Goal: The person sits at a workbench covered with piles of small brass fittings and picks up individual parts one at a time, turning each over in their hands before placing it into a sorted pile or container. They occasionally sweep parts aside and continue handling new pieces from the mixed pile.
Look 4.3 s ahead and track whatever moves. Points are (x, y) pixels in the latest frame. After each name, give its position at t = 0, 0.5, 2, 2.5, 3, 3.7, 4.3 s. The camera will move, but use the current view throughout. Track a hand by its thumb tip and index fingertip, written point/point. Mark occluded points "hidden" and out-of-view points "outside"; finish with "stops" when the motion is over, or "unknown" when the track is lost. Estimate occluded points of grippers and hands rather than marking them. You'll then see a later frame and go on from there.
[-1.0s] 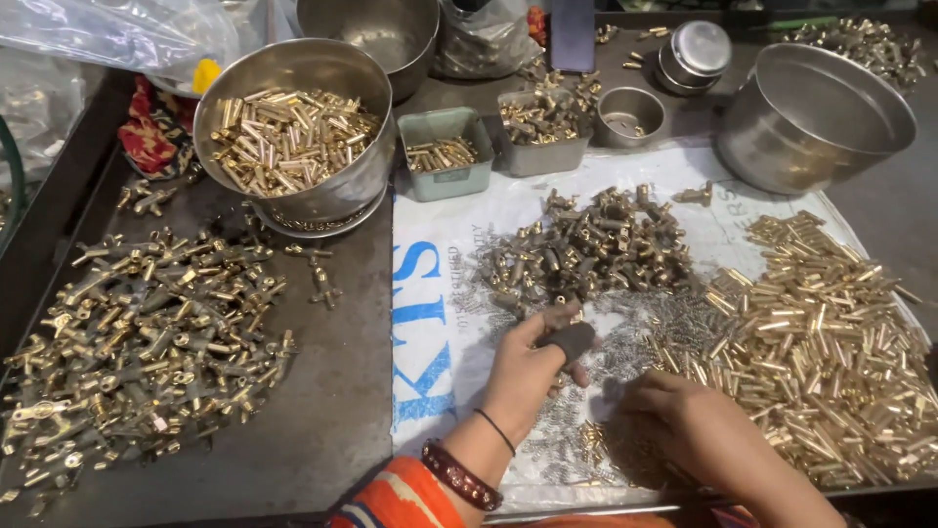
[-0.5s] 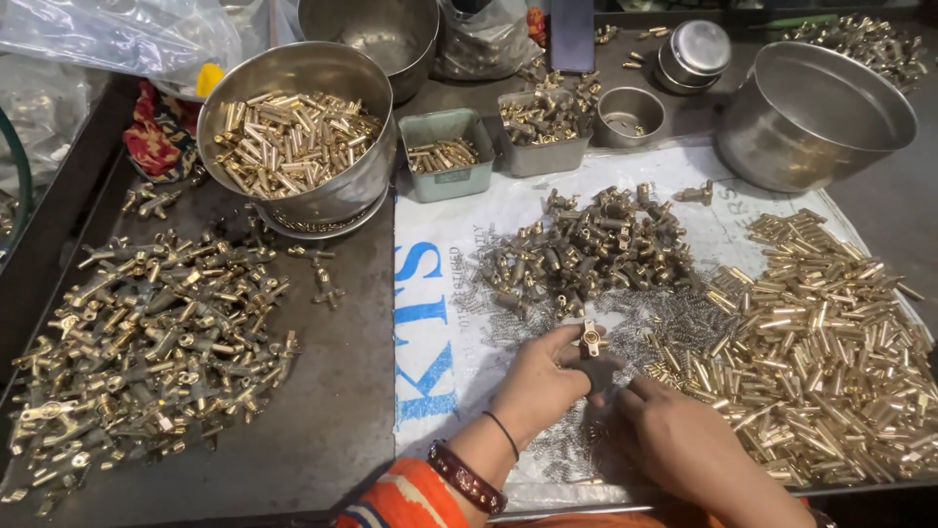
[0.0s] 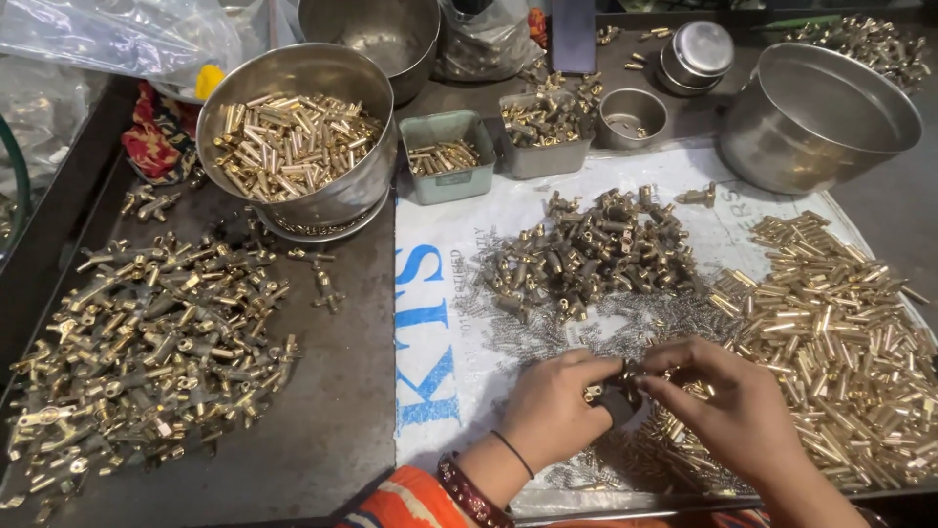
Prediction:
cross-shaped brass valve fitting: (607, 389) (590, 361) (605, 384) (607, 387) (603, 385) (599, 384) (589, 378)
left hand: (610, 404)/(618, 369) (603, 384)/(606, 353) (604, 414)/(620, 385) (604, 418)/(620, 398) (616, 405)/(635, 418) (609, 407)/(618, 377) (596, 398)/(604, 369)
right hand: (646, 389)/(648, 371) (695, 349)/(682, 333) (644, 376)/(633, 357) (645, 380)/(630, 364) (610, 347)/(602, 332) (732, 310)/(726, 299) (765, 352)/(766, 330)

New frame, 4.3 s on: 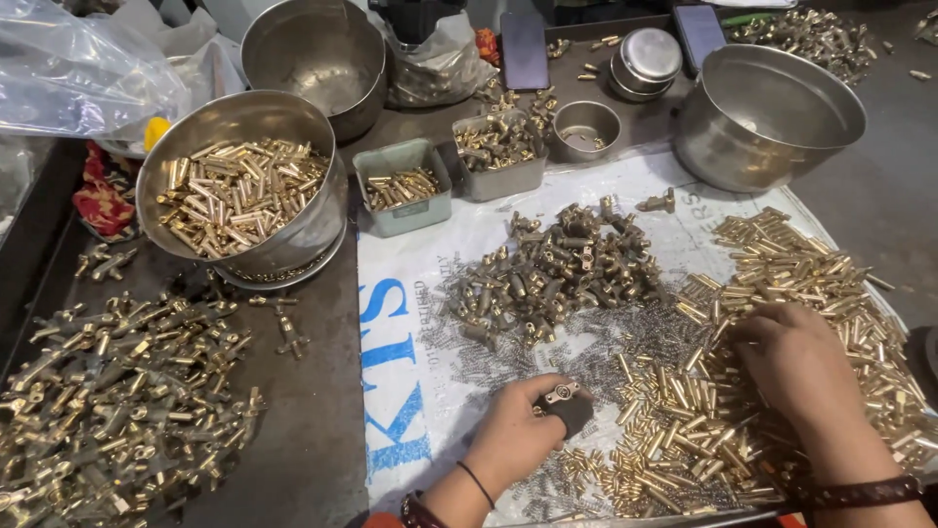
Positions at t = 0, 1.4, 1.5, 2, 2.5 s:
cross-shaped brass valve fitting: (561, 395) (571, 422) (567, 446) (545, 418) (539, 405)
left hand: (569, 415)/(576, 383) (592, 437)/(602, 440) (591, 423)/(602, 433) (563, 386)/(579, 391) (543, 358)/(565, 390)
right hand: (738, 349)/(738, 327) (606, 410)/(586, 400) (604, 420)/(583, 402) (643, 452)/(627, 424) (617, 460)/(619, 437)

